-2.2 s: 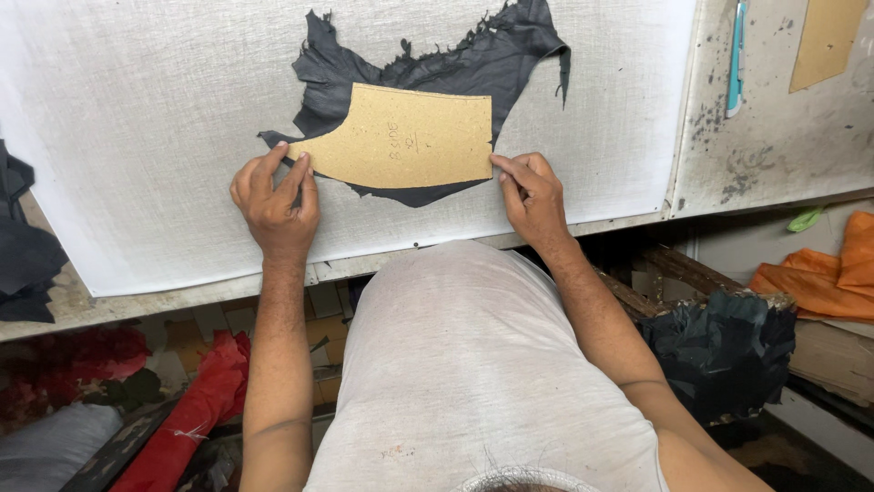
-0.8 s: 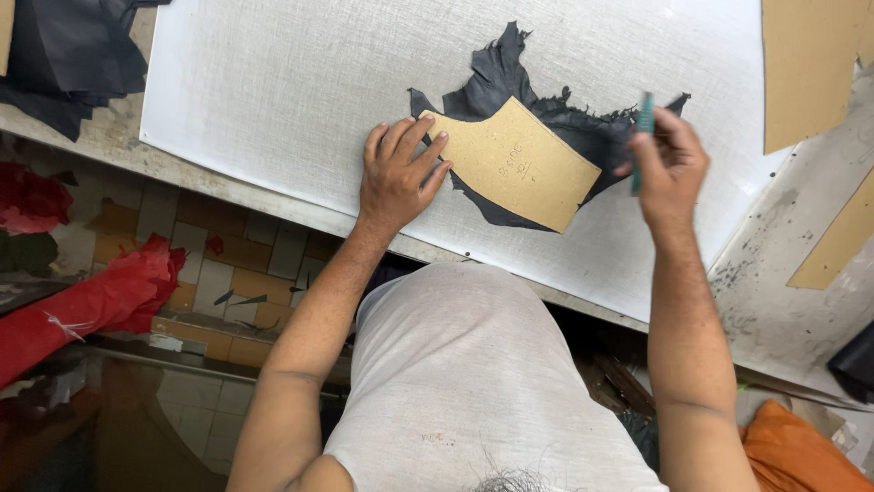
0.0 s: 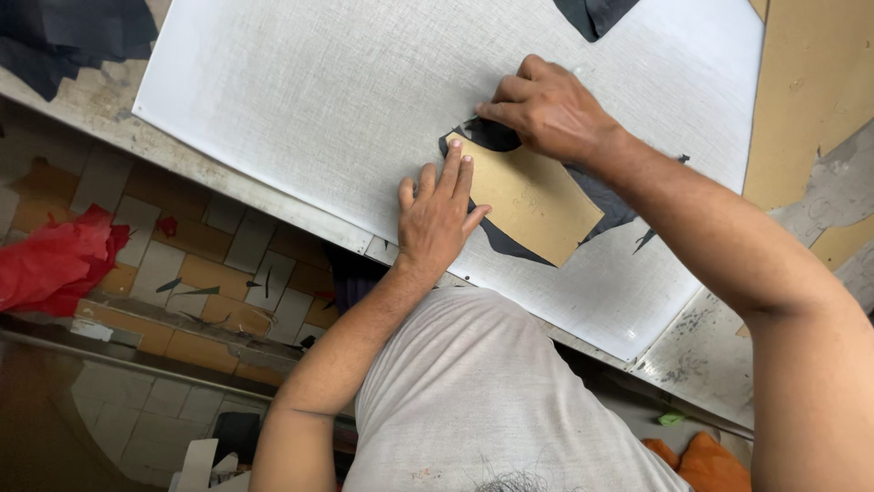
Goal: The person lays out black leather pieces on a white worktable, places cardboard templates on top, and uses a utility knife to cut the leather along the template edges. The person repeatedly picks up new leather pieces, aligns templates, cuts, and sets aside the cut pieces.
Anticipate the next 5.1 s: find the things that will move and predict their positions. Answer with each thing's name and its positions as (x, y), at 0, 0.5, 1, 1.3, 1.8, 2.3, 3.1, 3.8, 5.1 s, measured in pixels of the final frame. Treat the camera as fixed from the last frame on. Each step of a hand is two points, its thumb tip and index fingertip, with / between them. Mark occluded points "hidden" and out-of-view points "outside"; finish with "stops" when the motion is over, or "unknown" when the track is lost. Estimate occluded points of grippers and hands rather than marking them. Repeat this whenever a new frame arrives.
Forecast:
curved cardboard template: (530, 202) (527, 201) (509, 212) (505, 215) (529, 201) (526, 202) (578, 232) (573, 248) (553, 238)
teal utility knife: (489, 112) (548, 64) (477, 125) (481, 140) (575, 124) hidden hidden hidden (577, 294)
left hand: (487, 211)/(464, 160) (490, 214)/(465, 158) (486, 213)/(461, 158) (484, 213)/(459, 158) (485, 215)/(463, 163) (474, 220)/(447, 172) (472, 229)/(446, 194) (468, 233)/(444, 202) (487, 183)/(537, 210)
right hand: (504, 118)/(481, 106) (522, 101)/(520, 76) (486, 140)/(477, 120) (493, 155)/(481, 138) (574, 142)/(557, 125) (561, 188)/(551, 168) (566, 266)/(582, 250) (564, 289)/(562, 271) (569, 291)/(560, 281)

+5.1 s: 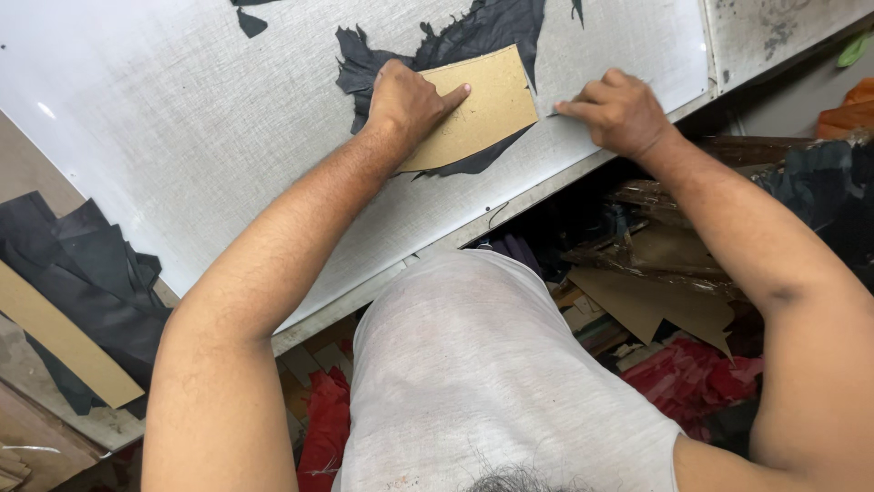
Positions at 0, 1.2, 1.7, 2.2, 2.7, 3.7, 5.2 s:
curved cardboard template: (471, 112) (413, 187) outside outside stops
ragged black leather piece: (457, 44) (457, 44) (458, 120) (450, 117) (446, 111) (437, 115) (40, 279)
teal utility knife: (561, 112) (607, 85) outside stops
dark green-black leather panel: outside outside outside outside (448, 235) (478, 173) (120, 367)
long cardboard strip with hole: (61, 332) (61, 332) (61, 332) (61, 332) (61, 332) (61, 332) (23, 362)
left hand: (403, 129)/(463, 88) (420, 236)/(364, 195) outside outside (448, 256)/(439, 234) (442, 207)/(451, 169) (125, 383)/(67, 395)
right hand: (569, 106)/(551, 110) (593, 89)/(599, 65) (525, 60)/(537, 9) (513, 116)/(528, 69) (483, 232)/(478, 214) (517, 127)/(511, 82) (122, 303)/(95, 278)

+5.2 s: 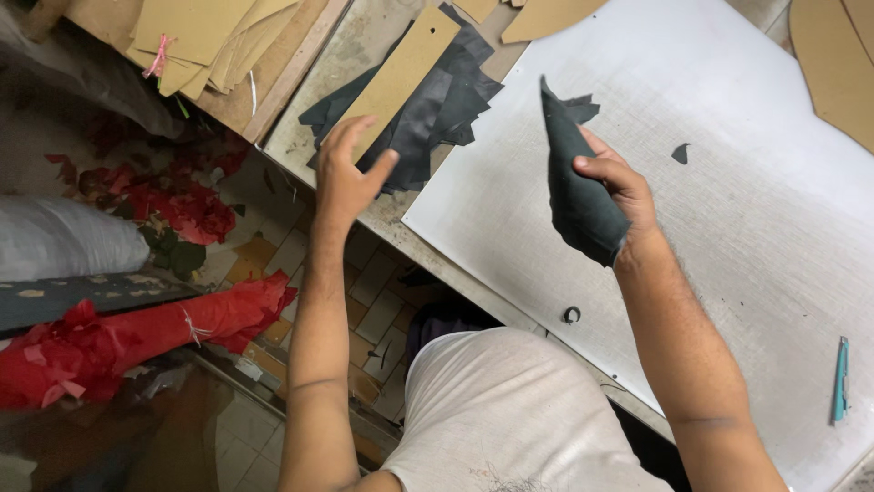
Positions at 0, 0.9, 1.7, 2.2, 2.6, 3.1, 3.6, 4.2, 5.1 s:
teal utility knife: (840, 381) (840, 381) (840, 381) (840, 381) (840, 381) (840, 381) (840, 381) outside (866, 447)
dark green-black leather panel: (580, 191) (639, 234) (632, 235) (564, 145) (411, 95) (540, 113) stops
small triangular leather scrap: (680, 153) (680, 153) (680, 153) (680, 153) (680, 153) (680, 153) (872, 262) hidden hidden
long cardboard strip with hole: (399, 79) (436, 87) (436, 87) (393, 82) (331, 53) (384, 116) stops
left hand: (397, 155)/(380, 116) (542, 219)/(536, 207) (542, 215)/(540, 211) (382, 145)/(369, 115) (326, 124)/(323, 95) (530, 218)/(539, 178) (590, 317)/(611, 312) (650, 418)/(676, 405) (616, 422)/(648, 391)
right hand: (574, 166)/(547, 133) (625, 270)/(643, 259) (622, 273)/(648, 260) (576, 155)/(565, 119) (405, 194)/(390, 143) (690, 229)/(746, 201) (853, 256)/(851, 250) (872, 470)/outside outside

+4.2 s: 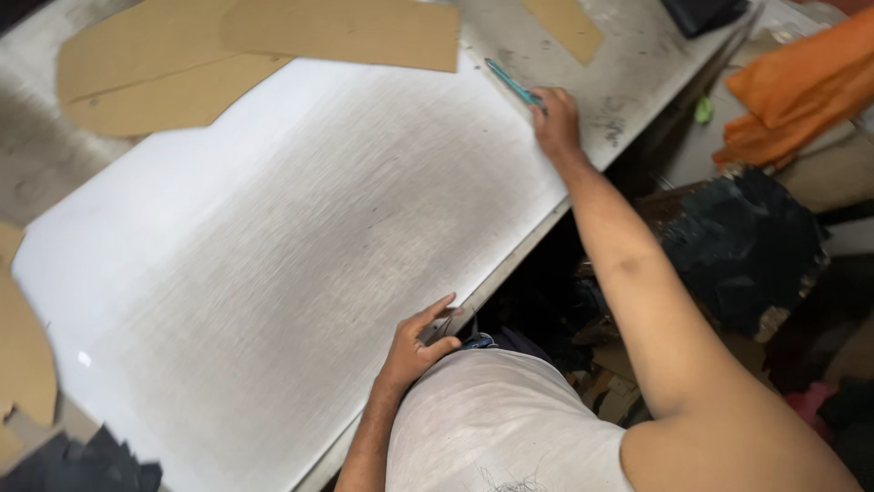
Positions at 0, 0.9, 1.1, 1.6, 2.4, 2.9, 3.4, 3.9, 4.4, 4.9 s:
squarish wrinkled black leather piece: hidden (738, 266) (738, 266) (748, 275) (470, 227) (332, 298) (344, 301) (349, 296) stops
left hand: (454, 339)/(448, 302) (473, 334)/(447, 296) (469, 341)/(446, 302) (486, 318)/(482, 299) (431, 276)/(431, 263) (300, 361)/(261, 356) (309, 352)/(294, 341) (378, 312)/(284, 296) (363, 315)/(304, 290) (353, 325)/(266, 306)
right hand: (529, 112)/(527, 96) (643, 313)/(645, 301) (696, 303)/(714, 295) (754, 275)/(751, 270) (507, 215)/(511, 188) (412, 277)/(412, 253) (408, 278)/(408, 270) (401, 285)/(390, 256) (433, 278)/(425, 268) (425, 328)/(420, 298)

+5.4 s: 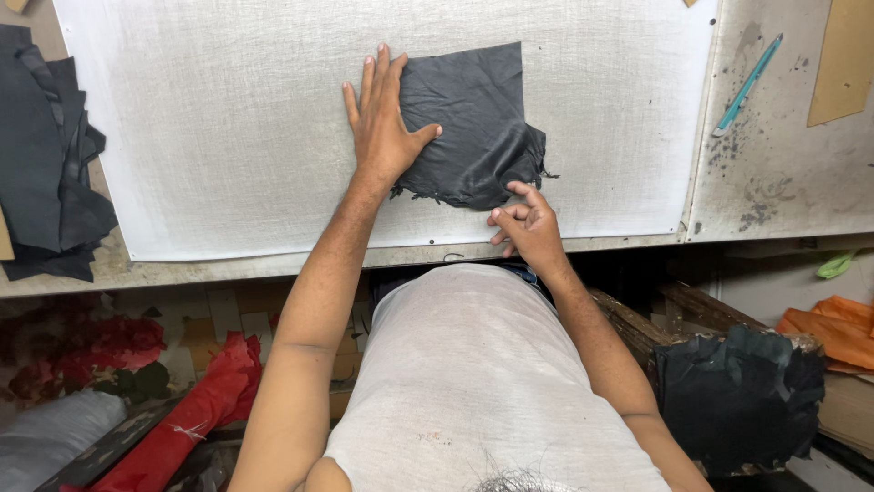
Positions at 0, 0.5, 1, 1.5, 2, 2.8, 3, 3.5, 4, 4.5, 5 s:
teal utility knife: (747, 85) (747, 85) (747, 85) (747, 85) (747, 85) (747, 85) (747, 85) (747, 85) (767, 89) (570, 144) (613, 170)
squarish wrinkled black leather piece: (462, 126) (470, 117) (465, 127) (456, 129) (450, 131) (452, 135) (451, 128) (461, 130) (483, 139) (460, 144) (481, 155)
left hand: (443, 131)/(405, 60) (421, 104)/(392, 101) (438, 124)/(425, 125) (399, 132)/(411, 108) (369, 123)/(364, 126) (394, 151)/(377, 152) (378, 155)/(360, 133) (532, 197)/(512, 120) (447, 181)/(436, 128) (34, 207)/outside (69, 138)/(32, 109)
right hand: (498, 210)/(509, 187) (501, 174)/(505, 172) (469, 120)/(462, 89) (463, 122)/(464, 77) (431, 161)/(463, 79) (510, 152)/(529, 116) (536, 166)/(566, 131) (650, 118)/(660, 98) (762, 111)/(774, 90) (542, 153)/(536, 138) (582, 154)/(584, 136)

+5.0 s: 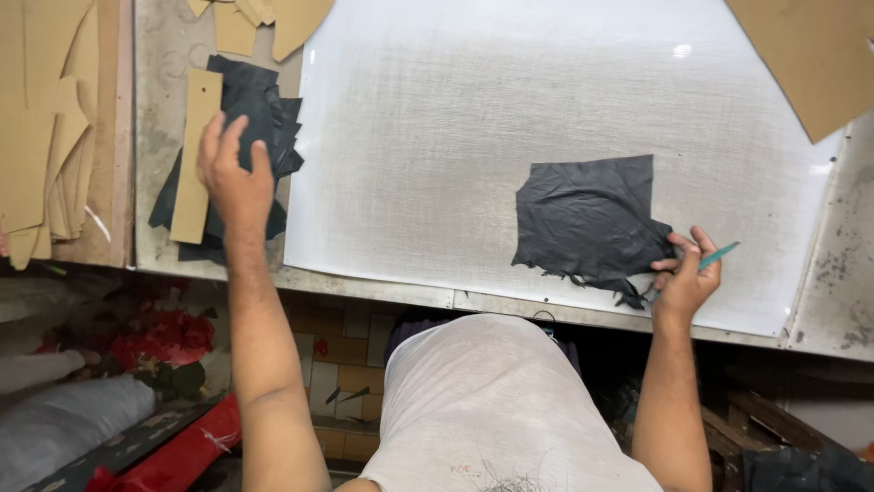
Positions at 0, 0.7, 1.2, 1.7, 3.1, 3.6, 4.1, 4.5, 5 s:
curved cardboard template: (300, 21) outside outside hidden hidden hidden hidden hidden hidden
teal utility knife: (713, 257) (734, 265) (751, 253) (729, 252) (695, 217) (715, 238) (736, 260) (689, 279) (692, 245)
long cardboard strip with hole: (197, 156) (263, 173) (263, 173) (263, 173) (263, 173) (263, 173) hidden hidden hidden
squarish wrinkled black leather piece: (590, 223) (600, 216) (605, 215) (608, 217) (603, 208) stops
short rectangular cardboard template: hidden hidden outside hidden (590, 232) (608, 236) (625, 240) (611, 238) (612, 237)
left hand: (262, 153)/(245, 127) (313, 19)/outside (297, 41)/(288, 10) unknown
right hand: (686, 238)/(687, 222) (693, 253)/(691, 241) (698, 251)/(699, 240) (686, 250)/(682, 231) (682, 223)/(662, 217) (574, 264)/(556, 253) (703, 265)/(700, 250) (663, 289)/(662, 269) (660, 249)/(686, 224)

